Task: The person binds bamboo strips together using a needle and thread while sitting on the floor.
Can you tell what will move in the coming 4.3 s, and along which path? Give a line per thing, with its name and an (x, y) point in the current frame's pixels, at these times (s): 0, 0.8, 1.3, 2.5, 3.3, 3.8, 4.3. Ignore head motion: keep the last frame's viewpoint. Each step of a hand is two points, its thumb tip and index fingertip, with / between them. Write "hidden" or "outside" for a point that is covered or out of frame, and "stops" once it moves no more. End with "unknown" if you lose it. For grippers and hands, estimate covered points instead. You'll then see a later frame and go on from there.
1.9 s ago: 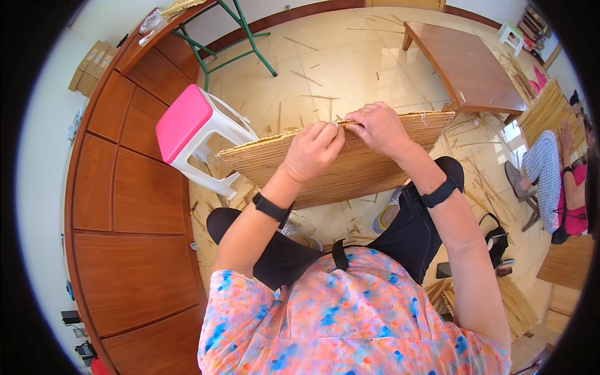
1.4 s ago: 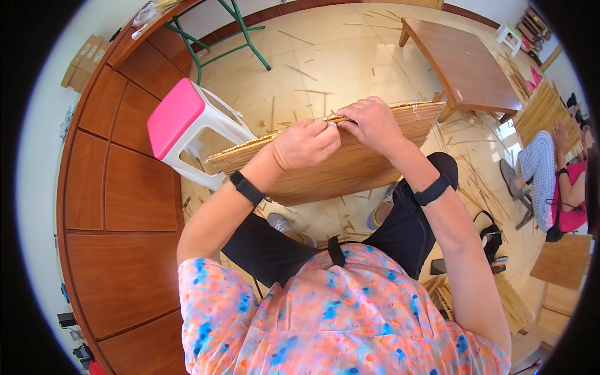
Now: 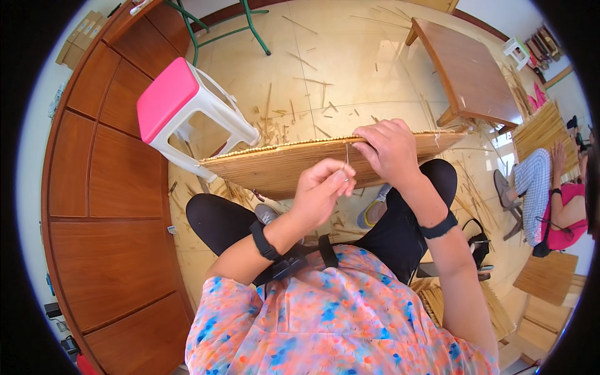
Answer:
woven bamboo strip mat: (323, 157) (324, 150) (327, 149) (331, 151) (332, 157) (314, 183) (312, 196)
needle with white thread: (347, 159) (329, 149) (325, 138) (329, 135) (328, 151) (329, 211) hidden
left hand: (341, 174)/(349, 174) (319, 162)/(320, 160) (322, 157)/(320, 144) (326, 150)/(325, 139) (326, 161)/(328, 155) (323, 227)/(326, 213) (326, 253)/(334, 238)
right hand: (355, 148)/(358, 135) (351, 136)/(350, 123) (345, 118)/(345, 110) (344, 119)/(346, 110) (344, 135)/(344, 125) (352, 195)/(342, 177) (366, 227)/(354, 208)

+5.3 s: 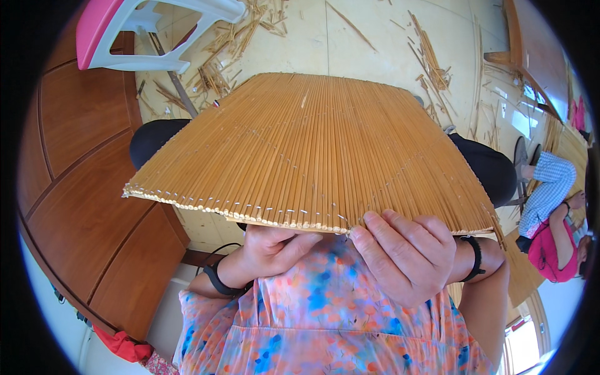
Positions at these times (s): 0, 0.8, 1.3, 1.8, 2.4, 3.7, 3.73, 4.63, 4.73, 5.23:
woven bamboo strip mat: (317, 150) (313, 149) (313, 147) (315, 142) (319, 141) (316, 134) (316, 134) (319, 143) (321, 146) (351, 169)
needle with white thread: hidden hidden hidden hidden hidden hidden hidden (330, 227) (330, 225) (357, 218)
left hand: (316, 233)/(326, 222) (318, 230)/(332, 218) (316, 235)/(327, 227) (321, 231)/(330, 224) (320, 229)/(332, 222) (325, 226)/(329, 228) (325, 226)/(329, 226) (328, 212)/(335, 206) (326, 211)/(333, 203) (185, 293)/(149, 261)
right hand: (371, 249)/(368, 226) (378, 247)/(368, 222) (378, 244)/(368, 218) (374, 247)/(366, 217) (376, 245)/(369, 216) (372, 241)/(368, 211) (371, 238)/(366, 211) (370, 233)/(362, 214) (369, 228)/(361, 211) (392, 209)/(386, 201)

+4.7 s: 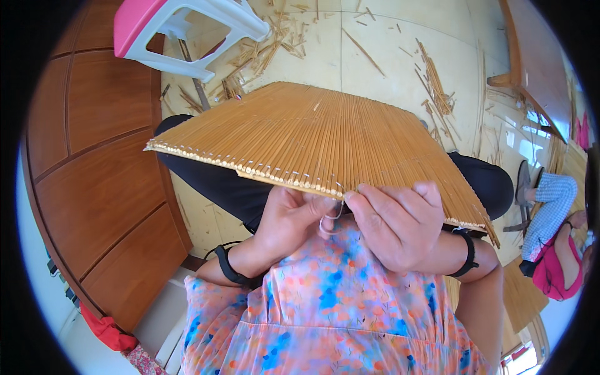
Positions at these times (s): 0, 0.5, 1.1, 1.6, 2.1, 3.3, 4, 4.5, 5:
woven bamboo strip mat: (330, 139) (354, 160) (390, 153) (391, 149) (401, 152) (405, 157) (406, 176) (403, 164) (404, 166)
needle with white thread: (334, 213) (359, 208) (382, 210) (402, 212) (414, 205) (445, 180) (432, 178) (406, 214) (406, 213)
left hand: (331, 200)/(338, 196) (199, 217)/(184, 167) (379, 210)/(386, 206) (394, 215)/(396, 211) (402, 208)/(404, 203) (427, 192)/(425, 200) (431, 153)/(434, 152) (375, 196)/(392, 202) (375, 194)/(400, 199)
right hand: (369, 217)/(362, 195) (391, 203)/(385, 191) (407, 230)/(403, 219) (412, 226)/(414, 216) (412, 226)/(415, 219) (416, 228)/(418, 217) (418, 232)/(418, 220) stops

